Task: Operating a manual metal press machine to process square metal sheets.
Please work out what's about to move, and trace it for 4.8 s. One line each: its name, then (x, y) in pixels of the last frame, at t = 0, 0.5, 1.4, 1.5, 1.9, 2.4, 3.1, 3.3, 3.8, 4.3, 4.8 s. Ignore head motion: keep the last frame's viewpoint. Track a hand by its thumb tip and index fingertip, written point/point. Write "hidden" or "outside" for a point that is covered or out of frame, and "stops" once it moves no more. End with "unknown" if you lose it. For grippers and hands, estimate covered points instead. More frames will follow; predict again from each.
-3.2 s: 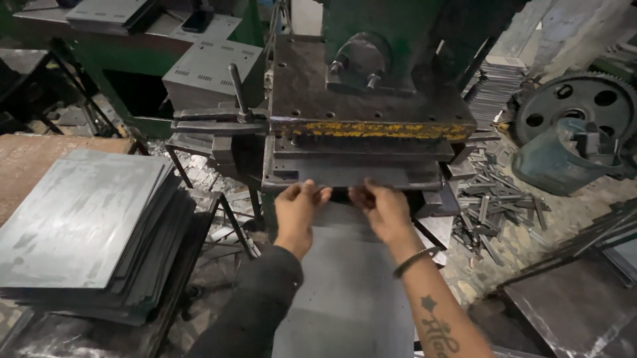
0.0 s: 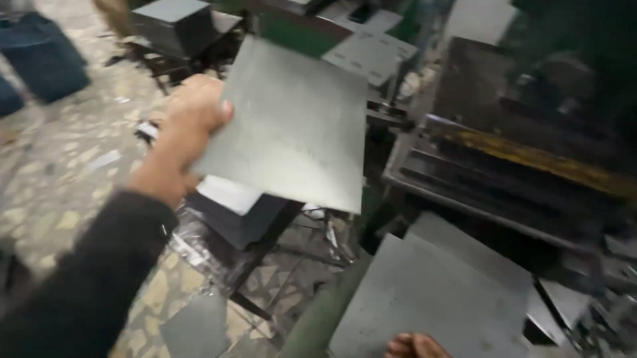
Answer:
square metal sheet: (291, 127) (475, 240) (487, 209) (486, 206) (493, 210) (502, 214) (505, 218) (505, 219) (489, 264) (434, 348) outside
pile of punched metal sheets: (448, 293) (448, 293) (448, 293) (448, 293) (448, 293) (448, 293) (448, 293) (448, 293) (448, 293) (473, 333) (487, 351)
left hand: (222, 111)/(222, 108) (419, 208)/(427, 206) (437, 198)/(430, 198) (438, 188)/(436, 192) (443, 198)/(443, 204) (453, 205)/(450, 208) (458, 204)/(460, 217) (460, 204)/(460, 220) (376, 221)/(383, 227) (429, 294)/(412, 283) (445, 305)/(425, 288)
right hand: (423, 339)/(402, 339) (480, 289)/(466, 288) (501, 229)/(498, 237) (500, 223)/(496, 225) (505, 221)/(498, 227) (517, 223)/(515, 232) (524, 225)/(523, 232) (524, 227)/(520, 232) (511, 330)/(476, 323) outside outside

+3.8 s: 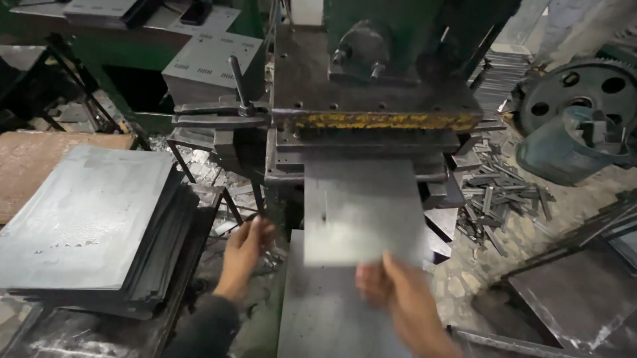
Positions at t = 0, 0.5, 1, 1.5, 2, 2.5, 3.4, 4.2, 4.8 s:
square metal sheet: (363, 212) (356, 300) (374, 303) (361, 310) (383, 306) (378, 303) (355, 286) (329, 294) (331, 296)
pile of punched metal sheets: (340, 303) (358, 280) (379, 285) (364, 285) (383, 286) (379, 283) (356, 273) (334, 274) (337, 274)
left hand: (257, 222)/(268, 224) (325, 264)/(313, 260) (342, 265)/(327, 258) (317, 240)/(317, 236) (358, 256)/(330, 249) (345, 271)/(331, 262) (318, 277)/(308, 279) (303, 249)/(293, 257) (306, 253)/(303, 255)
right hand: (390, 258)/(367, 266) (441, 324)/(440, 316) (432, 329)/(437, 326) (417, 278)/(411, 273) (428, 302)/(427, 305) (429, 296)/(424, 303) (405, 291)/(402, 298) (382, 276)/(383, 285) (387, 291)/(382, 298)

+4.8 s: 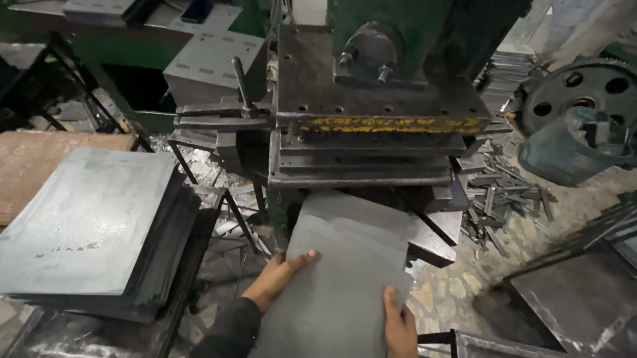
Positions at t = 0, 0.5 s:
square metal sheet: (333, 298) (358, 295)
pile of punched metal sheets: (340, 276) (362, 275)
left hand: (309, 256)/(306, 257) (328, 257)/(318, 250)
right hand: (390, 292)/(385, 300) (409, 295)/(407, 306)

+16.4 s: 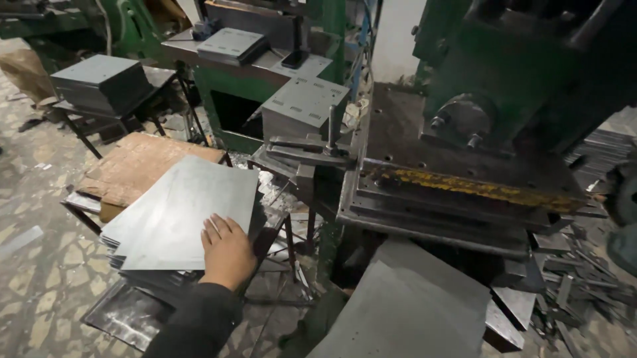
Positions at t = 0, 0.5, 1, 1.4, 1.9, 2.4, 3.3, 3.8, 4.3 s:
square metal sheet: (189, 217) (140, 177) (309, 252) (417, 244) (416, 222) (429, 228) (428, 227) (392, 328) (392, 328)
square metal sheet: hidden (196, 213) (196, 213) (196, 213) (196, 213) (196, 213) (190, 209) (169, 189) (276, 213)
left hand: (248, 249)/(226, 220) (115, 172)/(123, 164) (246, 271)/(262, 258) (361, 250)/(363, 246) (364, 221)/(366, 221) (382, 225)/(379, 226) (223, 271)/(217, 239) (156, 241)/(163, 211) (203, 261)/(205, 251)

